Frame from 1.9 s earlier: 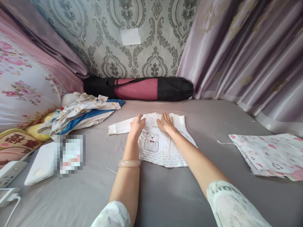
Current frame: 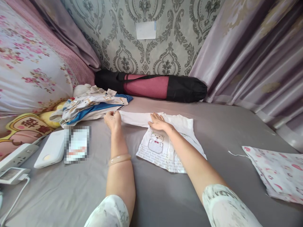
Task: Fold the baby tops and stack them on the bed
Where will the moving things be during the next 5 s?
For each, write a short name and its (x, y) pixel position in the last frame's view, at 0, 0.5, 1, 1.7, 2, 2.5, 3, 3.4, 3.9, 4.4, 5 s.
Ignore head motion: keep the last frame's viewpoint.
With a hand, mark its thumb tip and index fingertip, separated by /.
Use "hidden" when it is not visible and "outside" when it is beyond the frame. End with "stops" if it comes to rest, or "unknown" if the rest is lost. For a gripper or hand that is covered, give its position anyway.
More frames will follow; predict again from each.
right hand: (148, 122)/(151, 114) (144, 127)/(149, 114) (165, 114)/(161, 114) (177, 112)/(172, 116) (175, 120)/(175, 116) (183, 125)/(181, 116) (175, 120)/(174, 114) (169, 125)/(167, 119) (171, 122)/(171, 116) (174, 123)/(177, 118) (181, 121)/(186, 118)

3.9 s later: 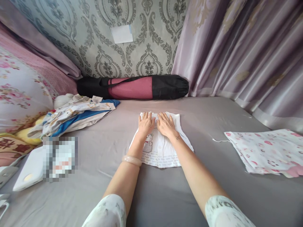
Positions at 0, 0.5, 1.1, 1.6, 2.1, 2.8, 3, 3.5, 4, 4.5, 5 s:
left hand: (154, 118)/(151, 113) (152, 119)/(149, 116) (149, 118)/(145, 115) (150, 117)/(145, 113) (155, 120)/(149, 116) (142, 118)/(143, 113) (139, 118)/(141, 114) (137, 119)/(138, 114) (140, 118)/(140, 113) (149, 119)/(148, 117) (150, 120)/(148, 117)
right hand: (158, 120)/(158, 114) (161, 120)/(164, 115) (169, 118)/(173, 114) (167, 116)/(171, 112) (163, 119)/(166, 114) (148, 119)/(151, 114) unknown

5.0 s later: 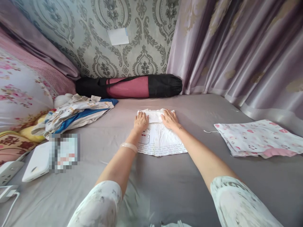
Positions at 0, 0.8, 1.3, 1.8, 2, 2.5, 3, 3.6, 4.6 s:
white baby top with bear print: (156, 132) (156, 131) (157, 132) (157, 133) (157, 133) (157, 133) (158, 145) (158, 130) (157, 125)
left hand: (148, 116)/(146, 114) (144, 127)/(140, 119) (136, 140)/(132, 131) (128, 150)/(136, 139) (128, 146)/(136, 139) (134, 146)/(143, 144) (132, 160)/(142, 157) (137, 130)/(141, 126) (136, 121)/(136, 114)
right hand: (162, 115)/(163, 111) (168, 123)/(167, 117) (180, 138)/(180, 132) (190, 151)/(179, 141) (189, 145)/(180, 141) (187, 146)/(170, 143) (197, 159)/(175, 156) (183, 132)/(171, 124) (179, 118)/(179, 116)

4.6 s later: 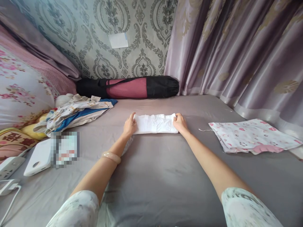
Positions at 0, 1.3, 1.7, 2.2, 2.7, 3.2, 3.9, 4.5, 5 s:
left hand: (134, 120)/(135, 113) (153, 123)/(150, 118) (151, 120)/(150, 116) (151, 123)/(150, 118) (153, 121)/(151, 117) (153, 121)/(150, 117) (150, 120)/(145, 116) (145, 120)/(139, 117) (139, 120)/(134, 116)
right hand: (175, 117)/(176, 115) (155, 123)/(153, 117) (155, 121)/(154, 115) (153, 123)/(152, 117) (157, 121)/(157, 115) (157, 121)/(157, 116) (160, 120)/(163, 115) (164, 119)/(168, 115) (169, 118)/(173, 115)

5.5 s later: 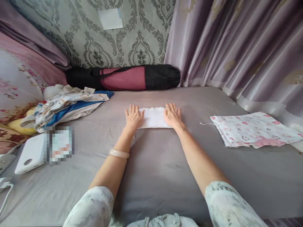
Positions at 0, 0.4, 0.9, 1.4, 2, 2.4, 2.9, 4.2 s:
left hand: (143, 112)/(138, 107) (152, 117)/(148, 111) (144, 109)/(144, 107) (138, 107)/(141, 109) (124, 104)/(131, 105) (122, 104)/(129, 105) (119, 104)/(127, 105) (151, 115)/(152, 110)
right hand: (165, 110)/(167, 105) (161, 113)/(162, 109) (151, 115)/(152, 109) (149, 117)/(151, 112) (142, 116)/(146, 110) (137, 115)/(141, 109) (136, 116)/(140, 110) (154, 115)/(154, 109)

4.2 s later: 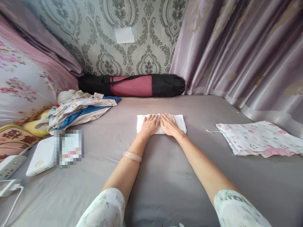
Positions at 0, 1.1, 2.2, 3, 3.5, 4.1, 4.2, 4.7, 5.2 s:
white baby top with bear print: (160, 124) (160, 124) (160, 124) (161, 124) (161, 125) (161, 125) (160, 125) (162, 123) (163, 116)
left hand: (158, 121)/(159, 116) (156, 121)/(154, 117) (151, 119)/(149, 116) (158, 122)/(156, 119) (151, 116)/(150, 115) (147, 118)/(147, 118) (148, 118)/(147, 117) (149, 115)/(148, 115) (147, 109)/(146, 109)

